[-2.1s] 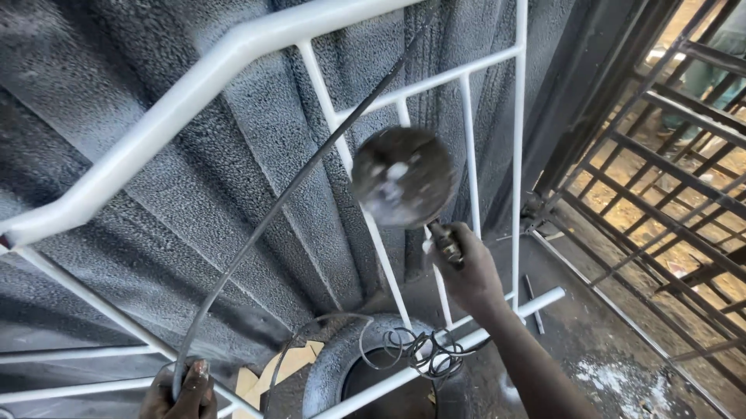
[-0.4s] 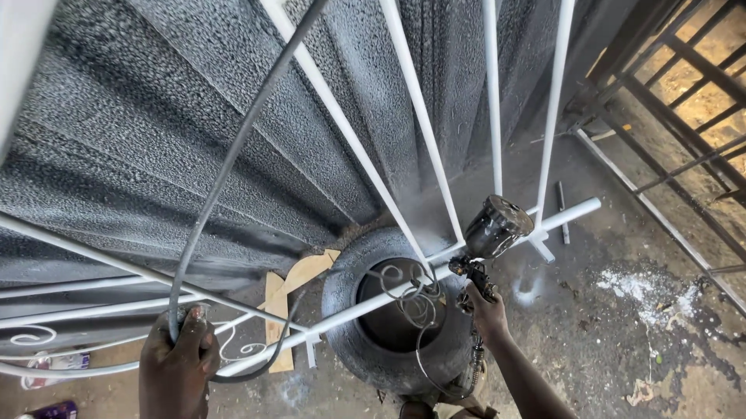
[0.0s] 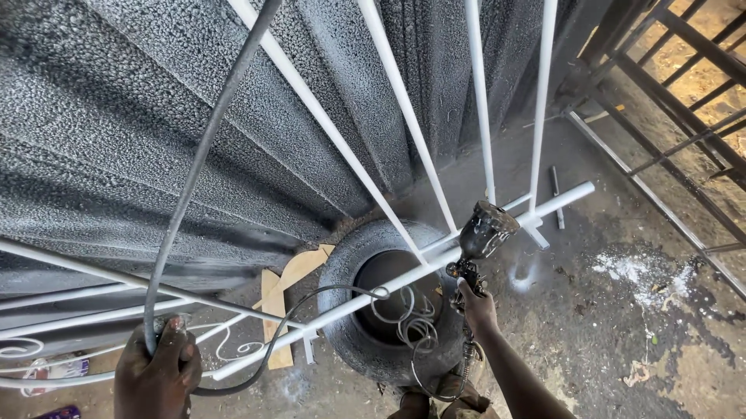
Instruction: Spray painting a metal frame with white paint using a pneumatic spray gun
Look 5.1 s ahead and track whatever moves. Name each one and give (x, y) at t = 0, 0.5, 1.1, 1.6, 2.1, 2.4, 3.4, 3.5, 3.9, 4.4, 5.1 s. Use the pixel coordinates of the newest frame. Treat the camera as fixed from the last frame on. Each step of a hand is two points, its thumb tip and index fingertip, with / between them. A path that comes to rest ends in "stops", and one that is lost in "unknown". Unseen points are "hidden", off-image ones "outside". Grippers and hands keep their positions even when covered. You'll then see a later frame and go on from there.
black spray gun with paint cup: (476, 256) (469, 254) (406, 78) outside (311, 222) (270, 258) (2, 291) (22, 277) outside outside outside
black air hose: (153, 293) (151, 303) (41, 305) outside outside outside outside outside outside outside hidden
left hand: (177, 320)/(178, 336) (178, 327)/(176, 352) (74, 329)/(81, 345) outside outside outside outside outside outside outside unknown
right hand: (459, 280)/(456, 292) (452, 283)/(448, 294) (387, 139)/(387, 159) (392, 89)/(403, 71) (321, 281)/(322, 267) (286, 318)/(285, 313) (35, 352)/(37, 333) (51, 338)/(63, 327) (10, 381)/(17, 366) outside/(7, 379) outside

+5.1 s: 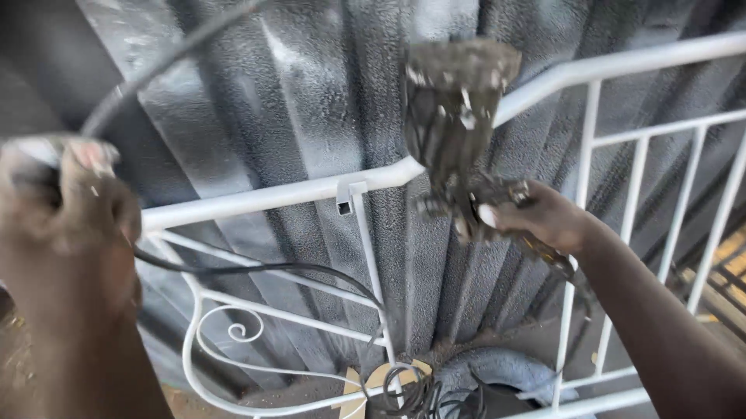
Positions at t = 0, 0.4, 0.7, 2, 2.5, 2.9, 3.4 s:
black spray gun with paint cup: (459, 169) (437, 135) (422, 133) (444, 128) (463, 151) (484, 168) (538, 182)
black air hose: (114, 102) (107, 119) (116, 156) (219, 175) (257, 167) (295, 166) (341, 166)
left hand: (78, 142)/(96, 165) (84, 150)/(92, 193) (99, 207)/(106, 236) (207, 215)/(195, 237) (244, 205)/(233, 228) (282, 203)/(277, 216) (330, 199)/(328, 215)
right hand: (486, 216)/(479, 218) (465, 188)/(447, 182) (452, 172)/(440, 172) (457, 176)/(456, 173) (473, 207)/(470, 199) (486, 226)/(481, 210) (522, 232)/(523, 215)

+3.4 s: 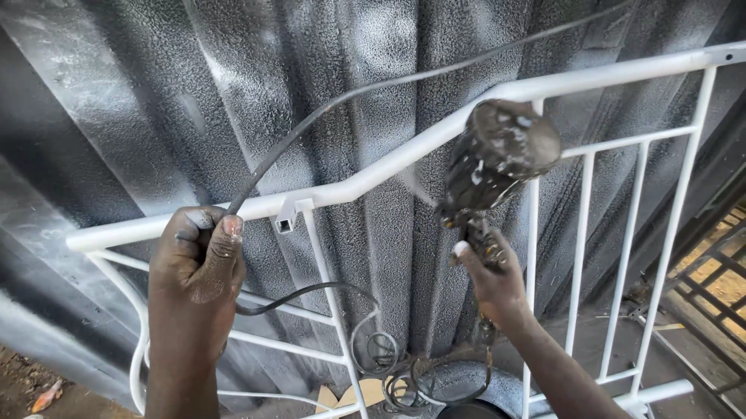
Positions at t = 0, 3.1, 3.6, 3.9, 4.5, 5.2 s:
black spray gun with paint cup: (478, 200) (397, 73) (389, 88) (279, 113) (66, 130) (303, 109)
black air hose: (247, 189) hidden (54, 143) (6, 160) outside (22, 192)
right hand: (461, 250)/(466, 233) (423, 92)/(432, 117) (407, 102)/(415, 120) (295, 125)/(308, 142) (72, 142)/(108, 147) (323, 129)/(332, 140)

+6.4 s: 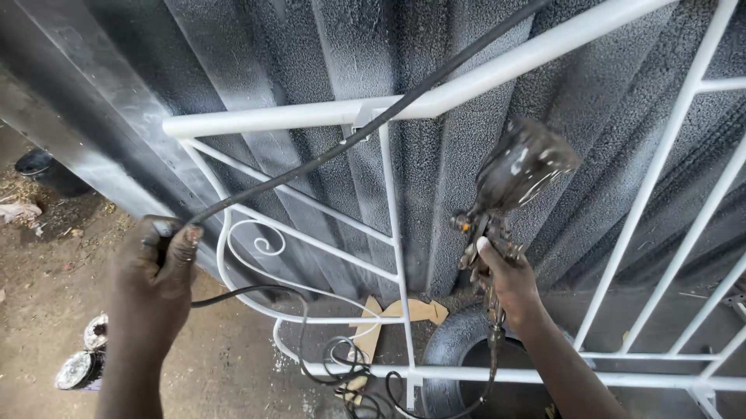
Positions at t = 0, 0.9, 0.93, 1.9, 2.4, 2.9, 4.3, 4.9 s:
black spray gun with paint cup: (499, 207) (502, 173) (502, 168) (488, 289) (496, 243) (484, 261) (470, 337) (465, 377)
black air hose: (214, 208) (286, 200) (288, 199) (303, 229) (296, 236) (300, 243) (405, 311) (425, 327)
left hand: (194, 236)/(186, 259) (263, 220)/(255, 242) (264, 221)/(256, 242) (283, 248)/(276, 273) (278, 257)/(271, 283) (284, 261)/(275, 290) (393, 323)/(387, 335) (416, 335)/(407, 346)
right hand: (480, 244)/(472, 246) (479, 216)/(472, 215) (479, 209)/(472, 209) (474, 321)/(467, 339) (473, 281)/(462, 290) (471, 301)/(464, 318) (460, 374)/(474, 385) (455, 408)/outside

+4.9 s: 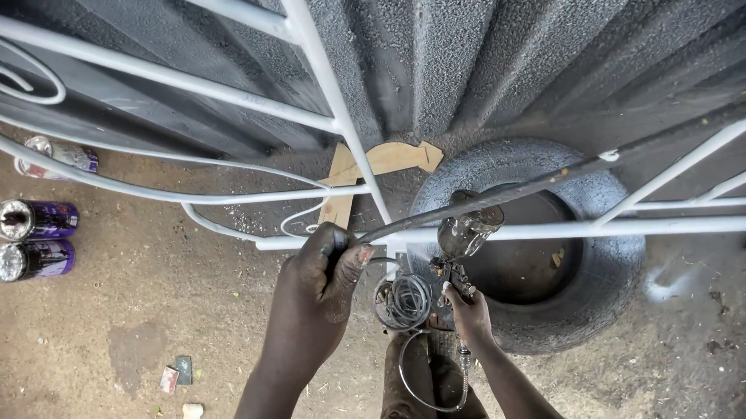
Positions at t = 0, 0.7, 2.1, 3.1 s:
black spray gun with paint cup: (459, 249) (491, 186) (384, 61) outside
black air hose: (385, 230) (229, 225) hidden hidden
left hand: (365, 249)/(348, 270) (184, 272)/(177, 305) unknown
right hand: (444, 288)/(447, 302) (456, 248)/(455, 271) (261, 234)/(282, 248) outside

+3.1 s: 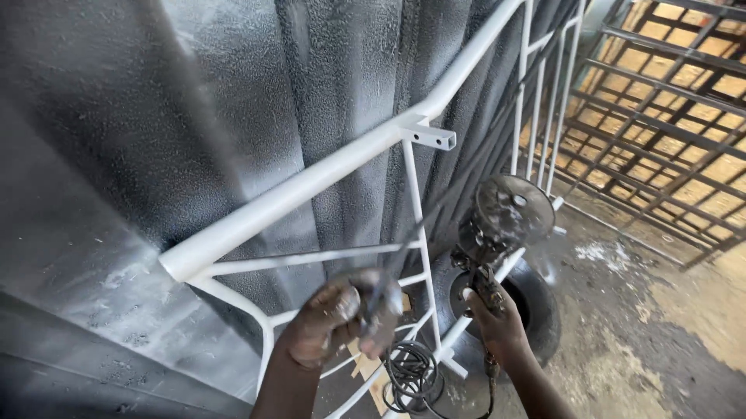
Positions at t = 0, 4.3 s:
black spray gun with paint cup: (492, 250) (487, 376)
black air hose: (396, 265) (346, 413)
left hand: (357, 301)/(397, 308) outside
right hand: (467, 293)/(470, 298) (473, 406)/(469, 417)

